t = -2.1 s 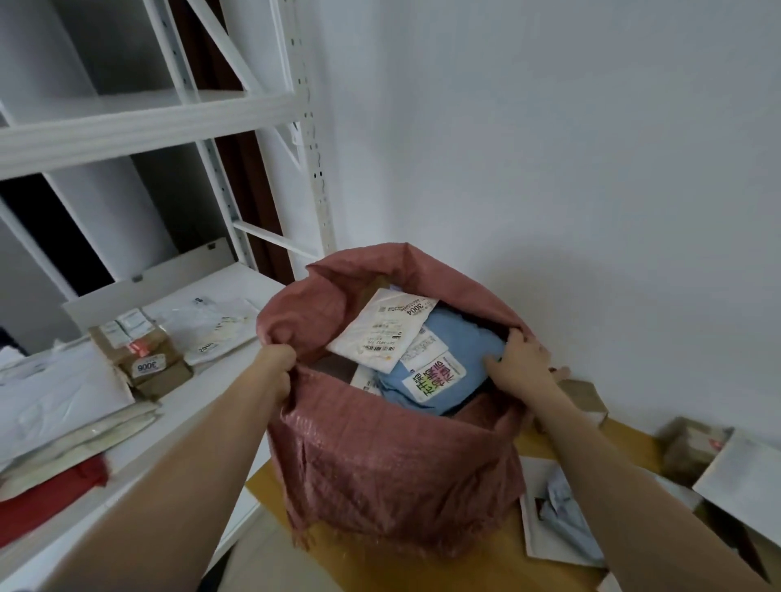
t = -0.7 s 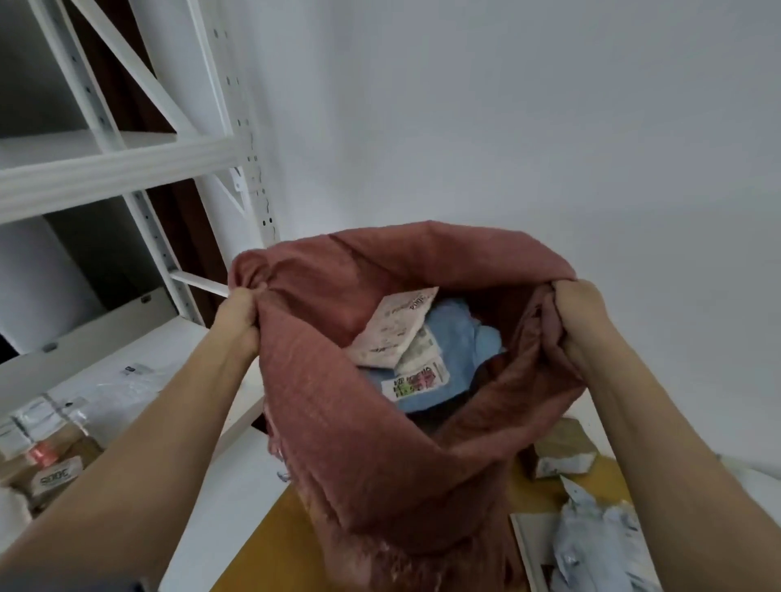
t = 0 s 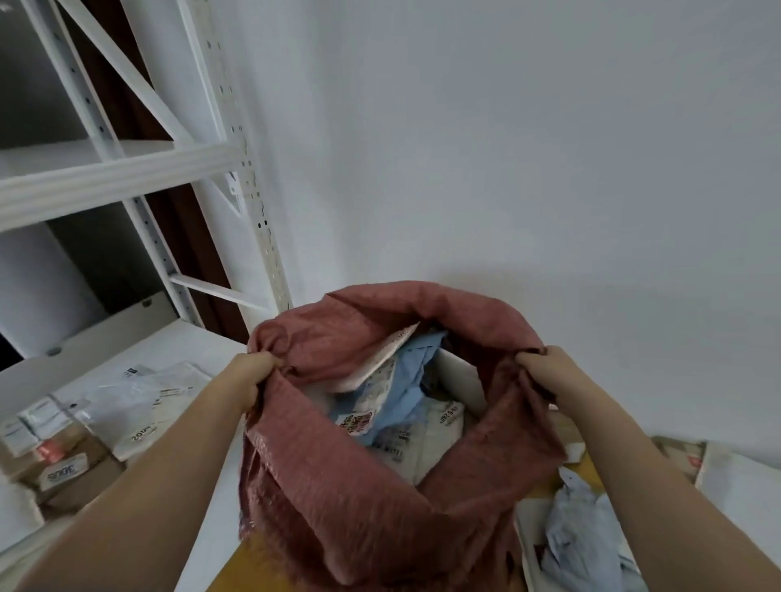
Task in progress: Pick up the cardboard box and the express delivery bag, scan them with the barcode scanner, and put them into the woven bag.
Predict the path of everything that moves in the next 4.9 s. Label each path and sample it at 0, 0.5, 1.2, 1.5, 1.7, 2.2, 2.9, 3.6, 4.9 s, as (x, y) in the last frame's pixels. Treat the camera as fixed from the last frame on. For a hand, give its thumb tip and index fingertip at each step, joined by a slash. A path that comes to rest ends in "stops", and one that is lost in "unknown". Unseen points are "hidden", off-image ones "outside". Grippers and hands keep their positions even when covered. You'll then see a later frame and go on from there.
red woven sack: (397, 439) (387, 451) (379, 438) (384, 437) (383, 439) (361, 435) stops
blue-gray plastic mailer: (582, 535) (582, 535) (582, 535) (582, 535) (582, 535) (582, 535) (582, 535) (596, 524) (630, 517)
left hand: (285, 369)/(276, 366) (350, 385)/(343, 340) (380, 488)/(367, 428) (399, 447)/(378, 406) (478, 440)/(460, 392) (682, 581)/(692, 531) outside (645, 574)/(565, 509) (599, 540)/(611, 540)
right hand: (517, 358)/(522, 366) (455, 404)/(488, 329) (496, 501)/(452, 466) (521, 499)/(485, 468) (535, 507)/(505, 462) outside outside outside outside

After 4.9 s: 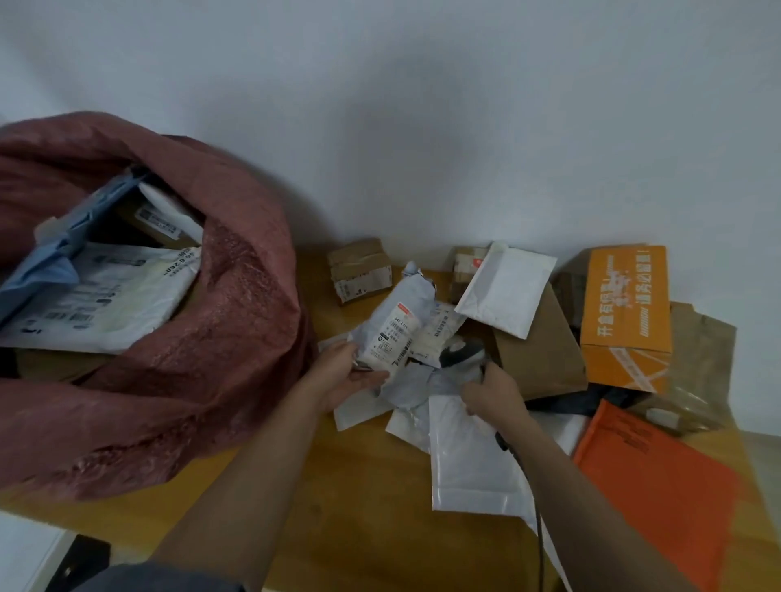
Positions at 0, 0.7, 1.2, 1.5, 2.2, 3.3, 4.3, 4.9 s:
barcode scanner: (466, 364) (478, 325) (481, 328) (512, 336) outside (351, 327) (474, 362) (482, 341)
blue-gray plastic mailer: (395, 325) (375, 294) (385, 297) (391, 291) (414, 269) (90, 290) stops
white envelope with red logo: (356, 397) (356, 397) (356, 397) (356, 397) (356, 397) (356, 397) (362, 372) (382, 340)
left hand: (364, 351)/(375, 348) (369, 326)/(378, 328) (382, 329)/(385, 331) (391, 328)/(391, 330) (413, 321)/(413, 321) (122, 333)/(105, 346) (368, 405)/(313, 403) (368, 377)/(349, 359)
right hand: (467, 385)/(467, 383) (456, 335)/(464, 349) (454, 341)/(462, 357) (479, 353)/(487, 370) (648, 404)/(687, 451) (320, 343)/(336, 358) (452, 375)/(456, 381) (455, 352)/(459, 358)

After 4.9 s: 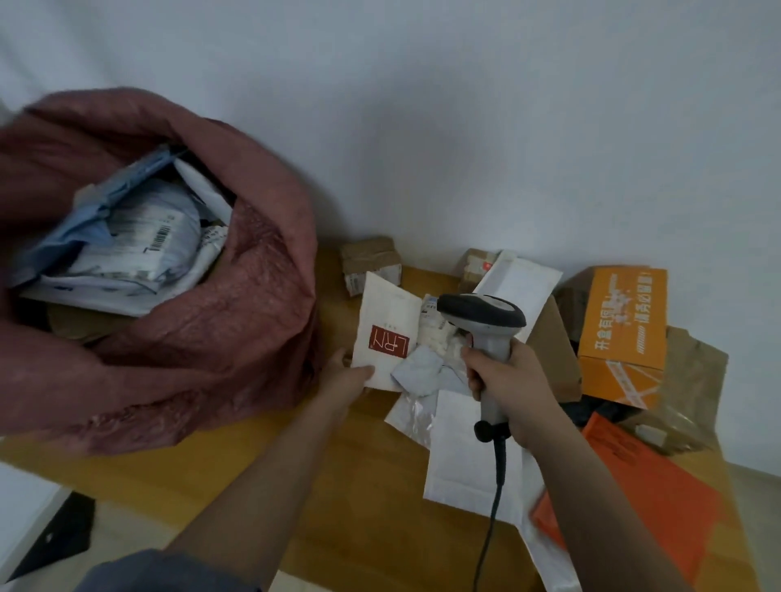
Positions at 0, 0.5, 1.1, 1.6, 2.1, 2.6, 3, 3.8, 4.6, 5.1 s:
barcode scanner: (489, 338) (585, 292) (553, 305) (553, 281) (532, 286) (537, 283) (514, 276) (353, 228) (495, 283) (546, 356)
white envelope with red logo: (388, 334) (425, 336) (419, 314) (417, 309) (283, 224) (237, 214) (201, 211) (83, 236) (155, 248) (155, 248)
left hand: (373, 367)/(355, 349) (372, 339)/(389, 330) (358, 321)/(366, 297) (355, 288)/(364, 288) (251, 267)/(241, 257) (196, 260)/(184, 253) (152, 256)/(139, 252) outside (339, 254)/(349, 225) (422, 385)/(413, 383)
right hand: (462, 348)/(465, 354) (545, 297)/(551, 298) (507, 321)/(535, 313) (510, 310)/(534, 290) (508, 287)/(489, 302) (510, 288)/(486, 313) (479, 281)/(449, 296) (308, 229)/(306, 237) (472, 271)/(465, 283) (526, 347)/(521, 349)

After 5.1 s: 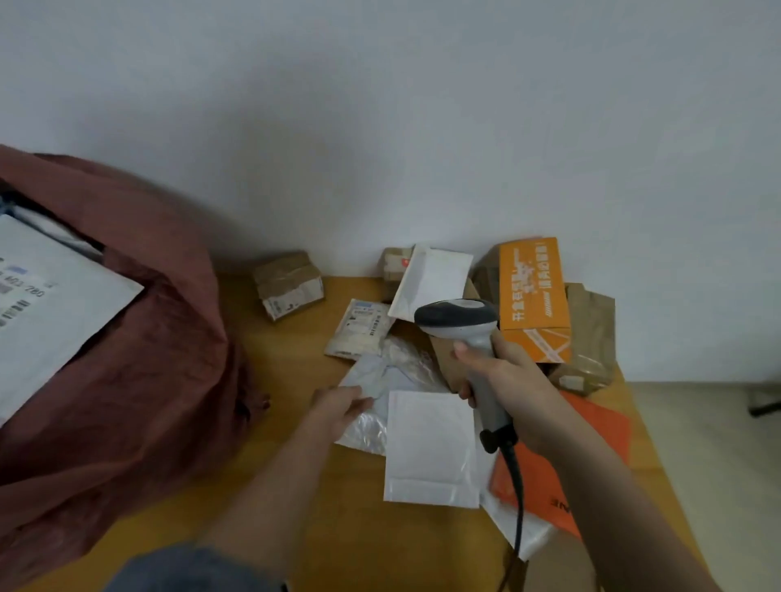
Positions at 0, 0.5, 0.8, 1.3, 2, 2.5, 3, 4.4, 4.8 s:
barcode scanner: (470, 344) (477, 318) (492, 277) (488, 252) (499, 240) (457, 250) (449, 264) (469, 208) (374, 233)
small gray mailer with red-bordered label: (378, 376) (375, 336) (346, 304) (316, 295) (384, 308) (360, 332) (380, 327) (202, 263) outside
left hand: (365, 393)/(357, 393) (335, 330)/(335, 326) (300, 281)/(310, 275) (313, 296)/(270, 253) (394, 321)/(310, 237) (365, 326)/(370, 306) (366, 255)/(332, 226) (147, 269)/(160, 267) outside
right hand: (451, 340)/(447, 342) (457, 313)/(450, 317) (466, 271)/(456, 276) (460, 249)/(452, 249) (466, 247)/(475, 237) (425, 301)/(437, 240) (412, 306)/(427, 255) (474, 217)/(396, 243) (347, 230)/(319, 259)

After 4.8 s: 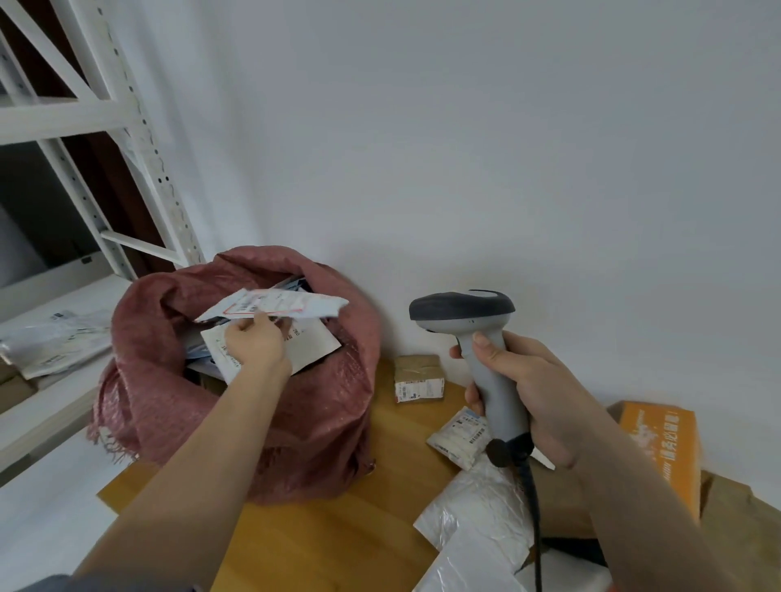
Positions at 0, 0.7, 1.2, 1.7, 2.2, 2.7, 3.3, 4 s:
barcode scanner: (478, 342) (497, 388) (556, 476) (559, 490) (528, 462) (528, 456) (517, 470) (525, 458)
small white padded envelope: (470, 569) (470, 569) outside (469, 555) (452, 451) (438, 445) (393, 399) (373, 374)
left hand: (261, 313)/(262, 315) (404, 358)/(411, 354) (466, 570)/(444, 530) (448, 535)/(439, 525) (406, 455)/(418, 455) (412, 463)/(388, 431) (363, 410)/(363, 403) (339, 386)/(339, 377)
right hand: (464, 336)/(448, 348) (485, 380)/(479, 385) (544, 469)/(535, 475) (546, 479)/(539, 482) (515, 452)/(506, 452) (515, 453)/(506, 454) (502, 468)/(492, 469) (512, 461)/(496, 464)

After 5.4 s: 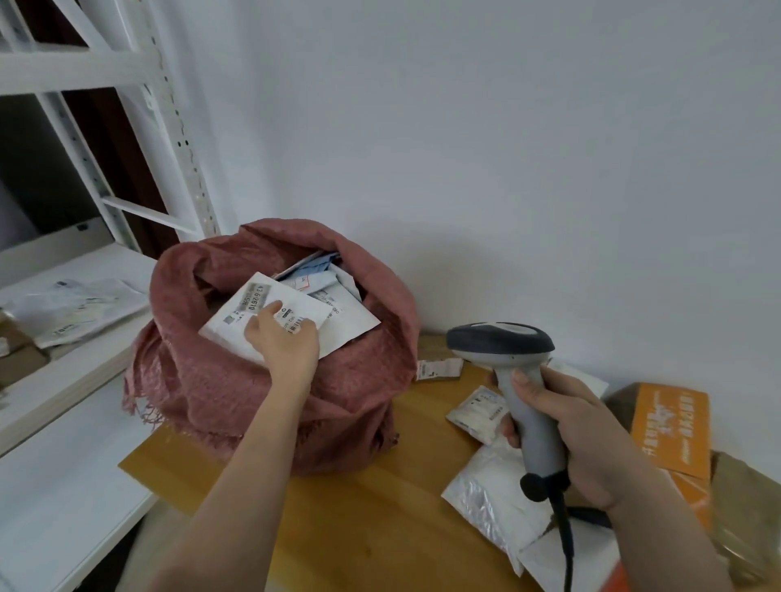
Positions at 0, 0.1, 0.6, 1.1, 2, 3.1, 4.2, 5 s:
barcode scanner: (515, 372) (529, 373) (608, 416) (642, 477) (598, 377) (634, 364) (648, 369) (613, 395)
white plastic delivery bag: (498, 494) (498, 494) (498, 494) (515, 484) (546, 402) (474, 324) (430, 309) (419, 371)
left hand: (305, 321)/(281, 303) (308, 315)/(293, 294) (480, 428)/(483, 419) (486, 498)/(475, 501) (529, 394)/(530, 394) (459, 358)/(449, 331) (394, 324)/(378, 311) (397, 301)/(379, 313)
right hand: (509, 375)/(489, 376) (522, 376)/(504, 376) (596, 411)/(588, 412) (632, 469)/(620, 466) (567, 366)/(570, 374) (598, 369)/(601, 368) (648, 370)/(608, 374) (606, 404)/(583, 407)

